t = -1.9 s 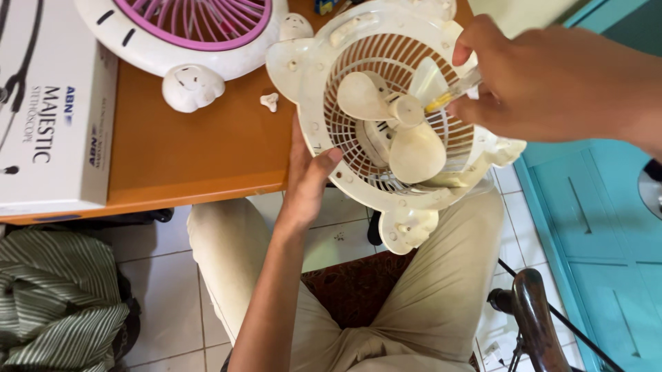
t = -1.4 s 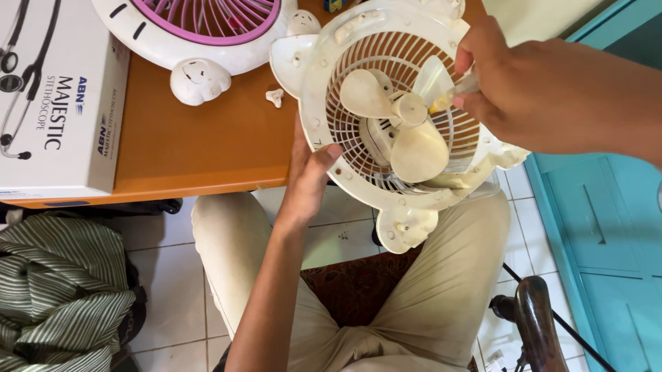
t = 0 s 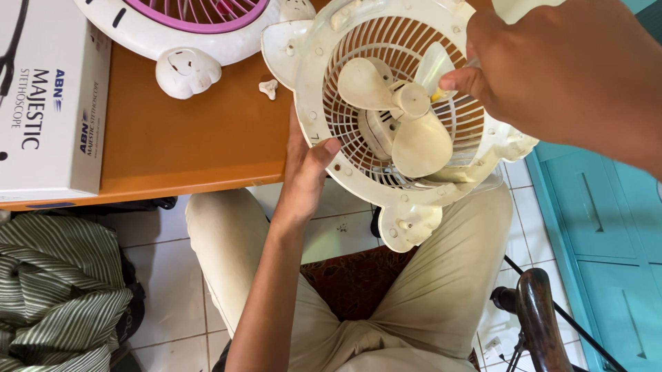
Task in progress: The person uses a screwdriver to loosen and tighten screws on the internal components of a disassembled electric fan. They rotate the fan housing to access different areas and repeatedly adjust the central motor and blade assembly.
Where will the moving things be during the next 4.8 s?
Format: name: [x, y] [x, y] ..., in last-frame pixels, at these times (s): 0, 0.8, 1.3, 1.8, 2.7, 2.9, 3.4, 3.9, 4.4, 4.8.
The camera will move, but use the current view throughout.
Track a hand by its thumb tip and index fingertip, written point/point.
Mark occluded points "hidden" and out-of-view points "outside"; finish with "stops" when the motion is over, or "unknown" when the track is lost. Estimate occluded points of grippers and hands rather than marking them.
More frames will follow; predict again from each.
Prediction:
white fan housing with blades: [403, 101] [404, 102] [402, 102] [402, 103] [392, 109] [393, 109] [397, 111] [401, 110] [403, 108] [407, 111]
yellow and clear screwdriver: [451, 86] [460, 84] [456, 86] [456, 92] [467, 102] [465, 105] [465, 101] [449, 103] [457, 98] [448, 103]
left hand: [335, 143]/[313, 86] [329, 144]/[314, 92] [326, 144]/[313, 95] [325, 155]/[320, 107] [307, 168]/[318, 131] [308, 169]/[319, 131] [313, 168]/[314, 126] [320, 162]/[315, 116] [324, 161]/[314, 108] [332, 161]/[316, 98]
right hand: [461, 89]/[486, 37] [475, 93]/[487, 40] [467, 78]/[501, 29] [476, 95]/[481, 58] [473, 135]/[514, 101] [473, 129]/[518, 95] [470, 116]/[505, 92] [472, 108]/[516, 84] [462, 109]/[484, 73] [463, 101]/[498, 81]

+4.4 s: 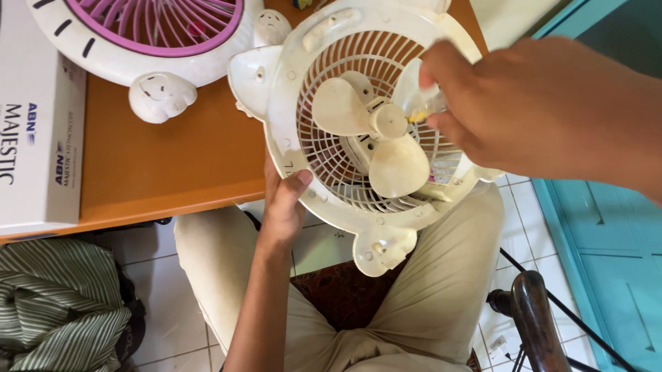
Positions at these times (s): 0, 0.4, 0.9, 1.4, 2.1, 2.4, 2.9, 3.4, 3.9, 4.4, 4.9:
white fan housing with blades: [381, 120] [385, 124] [383, 121] [381, 121] [378, 117] [382, 115] [397, 105] [380, 101] [382, 107] [379, 105] [389, 97]
yellow and clear screwdriver: [429, 112] [422, 116] [430, 110] [423, 115] [434, 104] [562, 139] [601, 184] [507, 177] [504, 180] [537, 173] [572, 189]
left hand: [304, 179]/[292, 123] [310, 180]/[292, 115] [312, 178]/[292, 112] [309, 181]/[293, 119] [301, 165]/[294, 120] [288, 117]/[310, 94] [251, 76]/[283, 80] [219, 79]/[256, 79] [225, 82]/[255, 82] [234, 95]/[255, 93] [286, 216]/[275, 197]
right hand: [434, 122]/[455, 85] [436, 114]/[470, 91] [434, 124]/[458, 92] [446, 123]/[499, 103] [448, 109]/[473, 90] [580, 145]/[593, 144] [623, 157]/[617, 165] [490, 180]/[494, 172] [489, 192]/[486, 174] [541, 165]/[548, 167] [611, 181]/[597, 193]

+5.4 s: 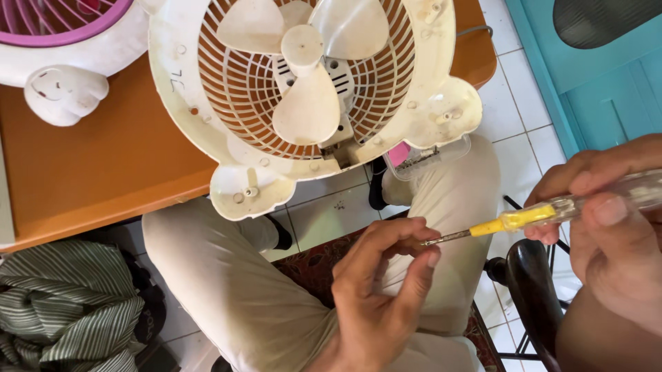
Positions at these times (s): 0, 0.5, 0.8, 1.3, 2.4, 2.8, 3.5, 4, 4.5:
white fan housing with blades: [305, 60] [305, 60] [305, 60] [305, 60] [316, 78] [311, 85] [315, 94] [318, 95] [320, 97]
yellow and clear screwdriver: [543, 213] [545, 230] [551, 234] [512, 228] [490, 92] [484, 78] [379, 67] [384, 63] [396, 58]
small metal screw: [424, 243] [423, 263] [423, 268] [407, 259] [380, 103] [367, 83] [295, 40] [296, 48] [300, 53]
left hand: [432, 255]/[420, 222] [422, 270]/[413, 260] [423, 274]/[414, 267] [403, 264]/[394, 266] [223, 116]/[216, 88] [238, 160]/[210, 123] [273, 198]/[216, 172] [279, 202]/[217, 175] [279, 203]/[230, 183]
right hand: [605, 203]/[589, 195] [593, 220]/[587, 199] [602, 223]/[590, 203] [539, 217]/[539, 211] [543, 70]/[536, 91] [545, 51]/[527, 73] [368, 65]/[398, 69] [380, 55]/[409, 58] [393, 43]/[419, 46]

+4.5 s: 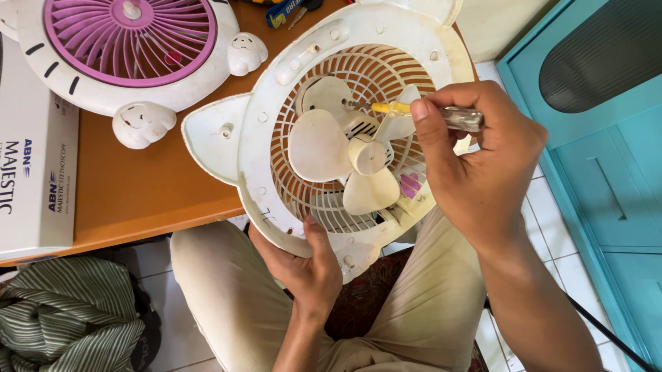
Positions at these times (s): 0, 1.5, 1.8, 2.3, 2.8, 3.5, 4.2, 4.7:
yellow and clear screwdriver: [416, 111] [409, 73] [405, 64] [393, 59] [391, 69] [362, 121] [380, 117] [390, 120]
small metal screw: [349, 106] [348, 104] [343, 101] [335, 100] [331, 96] [325, 104] [332, 111] [333, 111]
right hand: [414, 102]/[430, 104] [423, 59]/[428, 49] [424, 48]/[422, 43] [407, 43]/[407, 34] [409, 58]/[408, 55] [365, 135]/[372, 117] [380, 132]/[416, 106] [388, 137]/[420, 112]

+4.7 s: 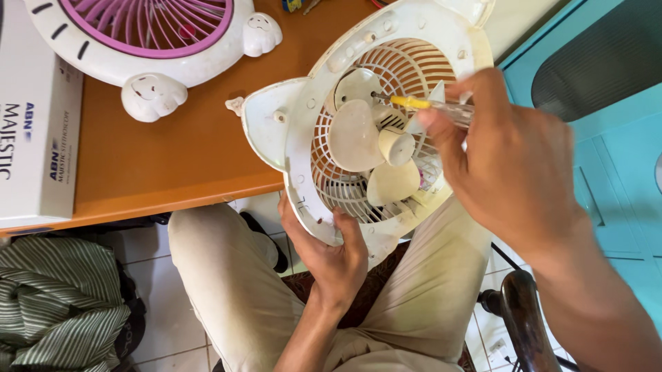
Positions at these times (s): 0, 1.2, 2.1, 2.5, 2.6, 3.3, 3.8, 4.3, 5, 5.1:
yellow and clear screwdriver: [430, 106] [422, 115] [429, 113] [426, 108] [414, 107] [417, 109] [421, 112] [412, 106] [416, 109] [416, 112]
right hand: [427, 123]/[462, 101] [412, 127]/[453, 105] [420, 126]/[455, 98] [423, 119]/[456, 94] [424, 118]/[459, 102] [420, 128]/[454, 106] [413, 124]/[443, 96] [411, 125]/[444, 107] [412, 126]/[446, 101] [413, 130]/[444, 102]

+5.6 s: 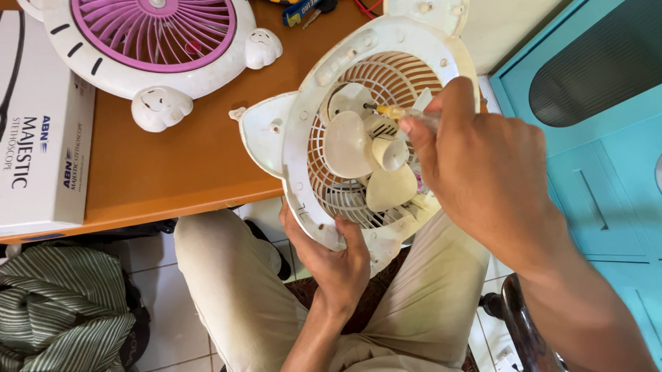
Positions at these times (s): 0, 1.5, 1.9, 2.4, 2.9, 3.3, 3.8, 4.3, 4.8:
white fan housing with blades: [381, 139] [384, 142] [384, 142] [384, 143] [384, 144] [382, 141] [380, 140] [375, 138] [371, 129]
yellow and clear screwdriver: [408, 115] [413, 120] [413, 126] [413, 122] [417, 122] [414, 118] [410, 119] [406, 119] [584, 182]
left hand: [342, 217]/[298, 193] [344, 217]/[301, 194] [344, 218]/[301, 194] [344, 218]/[301, 195] [344, 217]/[301, 194] [342, 217]/[298, 193] [340, 215]/[296, 188] [334, 214]/[290, 186] [315, 178]/[295, 144]
right hand: [407, 130]/[441, 112] [406, 138]/[445, 117] [403, 135]/[442, 121] [403, 139]/[445, 111] [405, 143]/[445, 106] [402, 131]/[433, 114] [395, 132]/[417, 107] [412, 111]/[430, 115] [576, 178]/[594, 170]

